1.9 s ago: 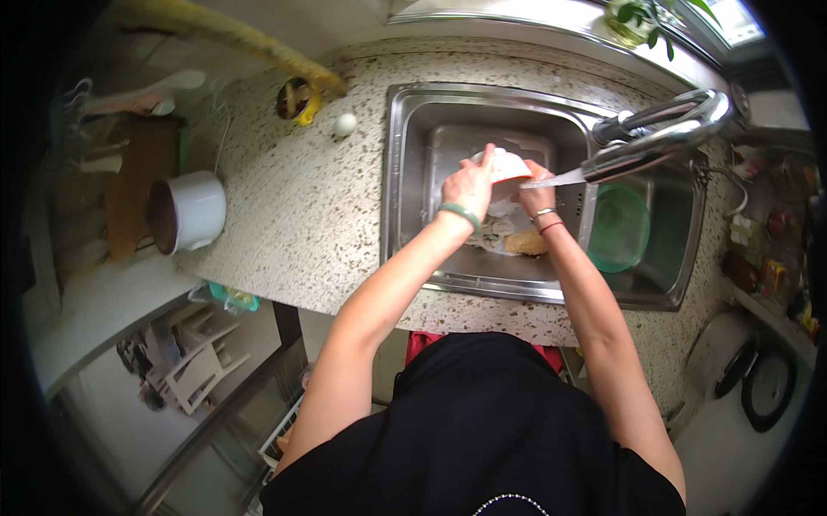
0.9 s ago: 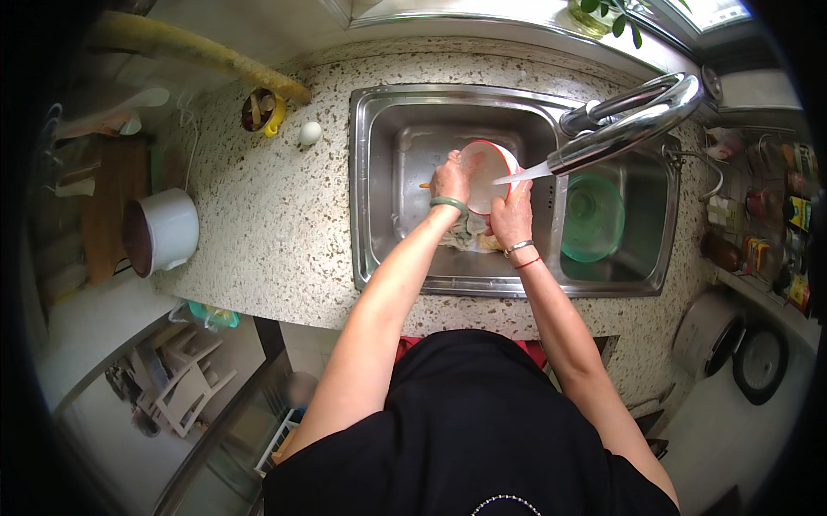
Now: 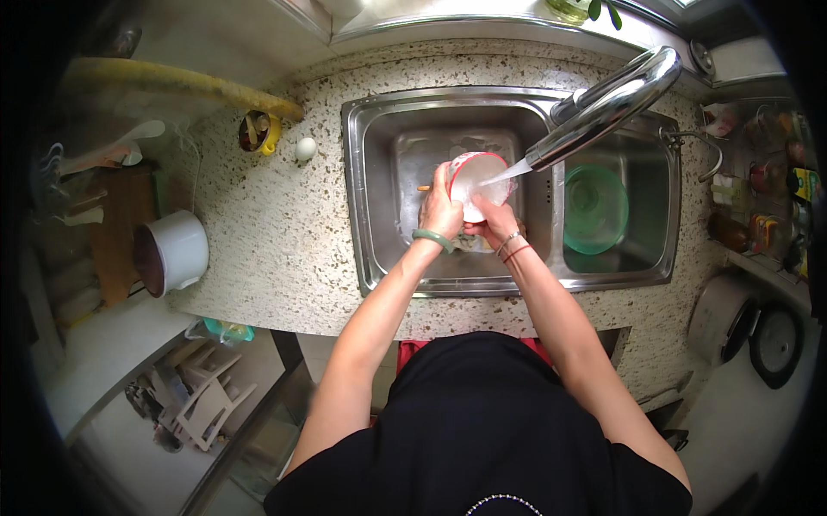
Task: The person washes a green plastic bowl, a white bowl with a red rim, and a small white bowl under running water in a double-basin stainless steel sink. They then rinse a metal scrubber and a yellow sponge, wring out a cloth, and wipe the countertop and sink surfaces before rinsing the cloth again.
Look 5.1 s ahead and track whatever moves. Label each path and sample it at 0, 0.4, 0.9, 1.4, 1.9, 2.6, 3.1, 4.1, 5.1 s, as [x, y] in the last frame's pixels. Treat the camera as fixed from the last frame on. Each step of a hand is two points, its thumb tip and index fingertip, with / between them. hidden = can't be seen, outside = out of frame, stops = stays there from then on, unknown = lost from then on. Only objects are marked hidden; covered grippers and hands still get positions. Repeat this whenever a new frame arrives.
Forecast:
white bowl with red rim: [478, 183] [470, 168] [478, 168] [487, 178] [466, 189] [497, 200] [457, 190] [464, 223] [597, 209]
left hand: [453, 198]/[446, 162] [440, 179]/[451, 147] [492, 186]/[490, 199] [458, 149]/[474, 160] [425, 172]/[446, 164] [475, 166]/[496, 170] [433, 188]/[440, 155] [471, 199]/[449, 186] [585, 195]/[575, 181]
right hand: [476, 200]/[470, 195] [482, 172]/[477, 168] [503, 182]/[511, 161] [509, 193]/[510, 179] [489, 196]/[487, 178] [523, 200]/[522, 196] [479, 192]/[480, 171] [465, 231]/[445, 246] [600, 219]/[600, 212]

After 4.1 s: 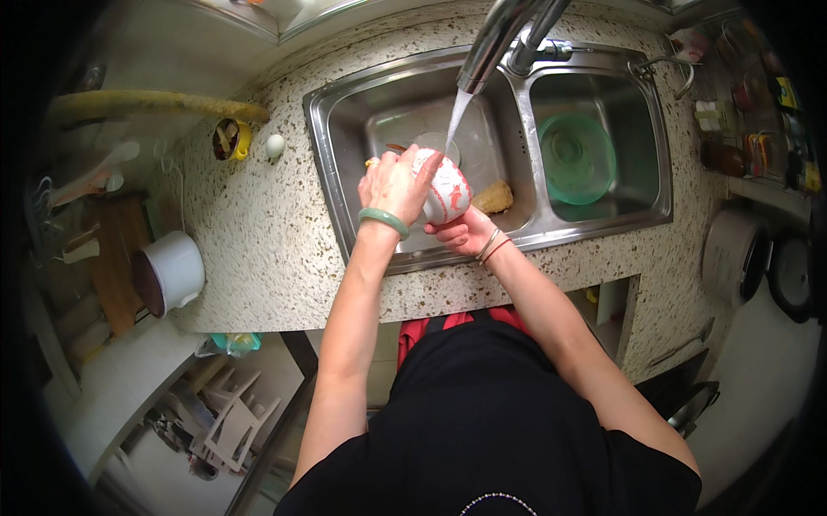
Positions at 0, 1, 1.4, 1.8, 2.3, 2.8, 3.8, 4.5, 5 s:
white bowl with red rim: [439, 187] [583, 157] [566, 161] [574, 160] stops
brown wooden spoon: [394, 148] [394, 148] [394, 148] [394, 148] [411, 157] [454, 146] [444, 152] [452, 160] [411, 167]
left hand: [437, 159]/[416, 152] [563, 142]/[552, 132] [551, 147]/[541, 142] [546, 145]/[545, 136] [409, 171]/[403, 149] [448, 157]/[446, 148] [445, 151]/[449, 147] [440, 181]/[431, 170] [435, 184]/[408, 141]
right hand: [444, 198]/[425, 215] [586, 168]/[585, 161] [573, 175]/[573, 170] [592, 147]/[593, 142] [441, 146]/[437, 146] [451, 147]/[449, 154] [448, 152]/[446, 159] [469, 151]/[468, 148] [434, 151]/[434, 146]

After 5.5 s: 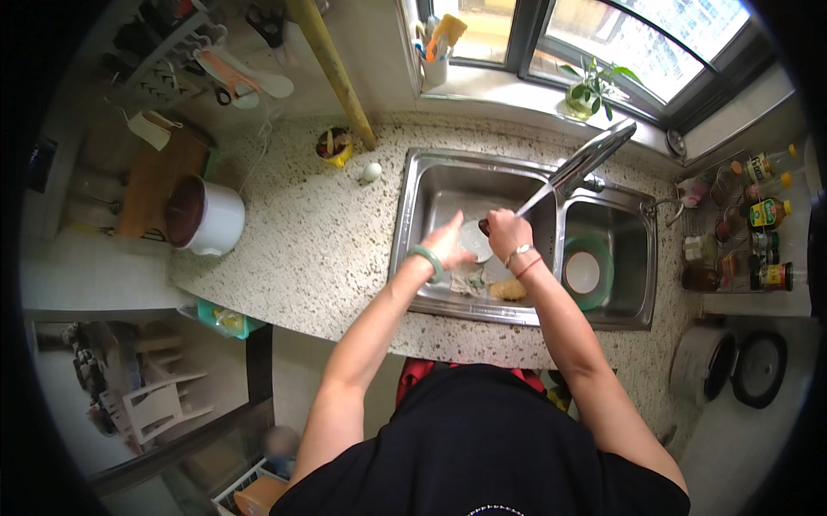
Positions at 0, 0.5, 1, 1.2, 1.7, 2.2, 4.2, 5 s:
brown wooden spoon: [485, 226] [449, 170] hidden hidden hidden hidden hidden hidden
left hand: [473, 254]/[456, 209] [461, 191]/[449, 150] unknown
right hand: [483, 220]/[485, 217] [467, 160]/[467, 152] unknown

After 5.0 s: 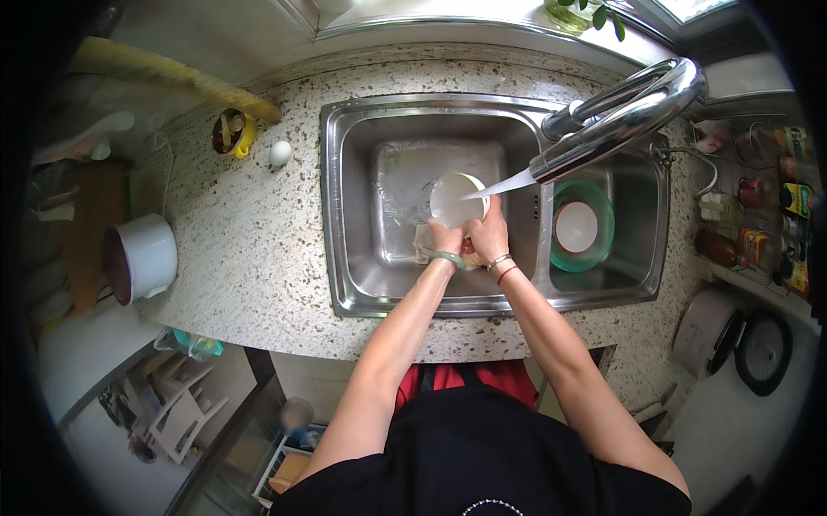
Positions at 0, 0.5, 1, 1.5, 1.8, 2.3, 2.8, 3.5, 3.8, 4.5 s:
small white bowl with green rim: [459, 200] [439, 202] [430, 190] [457, 196] [467, 202] [443, 203] [443, 196] [469, 210] [435, 198] [476, 219]
left hand: [467, 215]/[456, 209] [413, 218]/[412, 184] [417, 189]/[411, 190] [463, 205]/[460, 213] [452, 185]/[441, 190] [416, 210]/[425, 186] [437, 198]/[442, 212] [456, 189]/[448, 188] [419, 217]/[403, 181] [466, 186]/[473, 184]
right hand: [481, 219]/[488, 193] [444, 205]/[444, 204] [452, 192]/[447, 181] [476, 212]/[487, 186] [482, 224]/[487, 202] [447, 197]/[446, 197] [472, 191]/[467, 180] [483, 225]/[479, 214] [443, 212]/[437, 210] [503, 223]/[502, 202]

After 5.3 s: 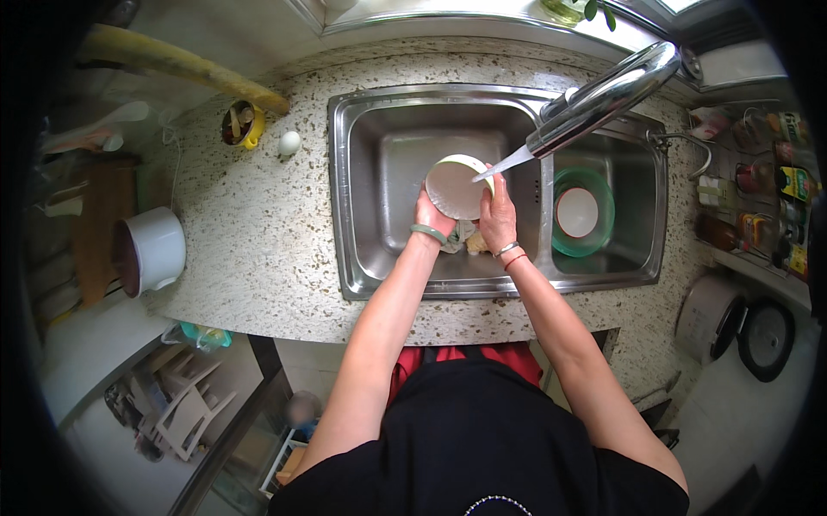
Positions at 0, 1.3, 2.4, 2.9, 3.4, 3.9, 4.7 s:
small white bowl with green rim: [459, 187] [476, 216] [460, 229] [595, 210] [573, 209] [581, 213] [581, 213]
left hand: [422, 176]/[449, 168] [448, 191]/[458, 186] [455, 209]/[438, 193] [569, 193]/[574, 171] [559, 192]/[554, 179] [566, 189]/[562, 181] [431, 193]/[429, 187]
right hand: [482, 194]/[486, 168] [502, 212]/[502, 200] [474, 234]/[467, 243] [611, 215]/[603, 216] [586, 215]/[583, 210] [598, 211]/[602, 207] [459, 197]/[456, 184]

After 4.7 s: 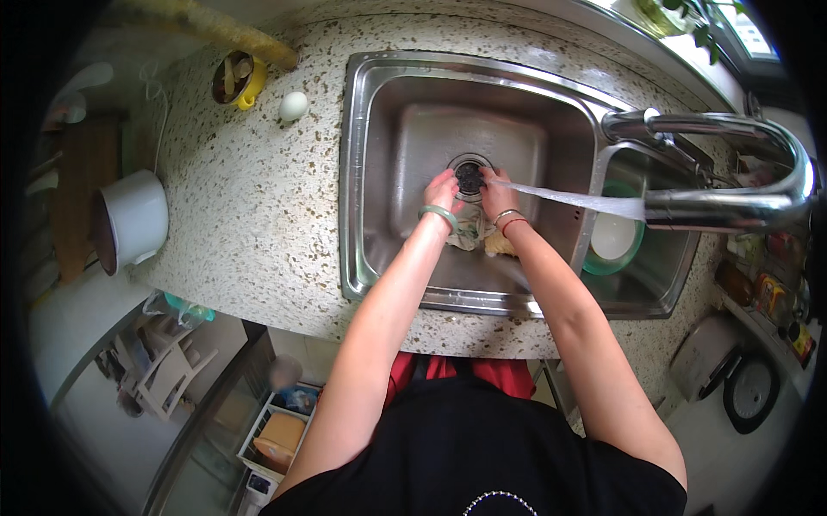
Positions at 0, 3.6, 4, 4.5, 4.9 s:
steel wool scrubber: [469, 177] [479, 205] [460, 165] [462, 107] hidden
left hand: [454, 177]/[453, 170] [428, 171]/[426, 177] [430, 154]/[446, 139] [457, 136]/[434, 86] unknown
right hand: [484, 186]/[483, 170] [475, 205]/[482, 203] [467, 183]/[464, 160] [482, 140]/[481, 127] unknown

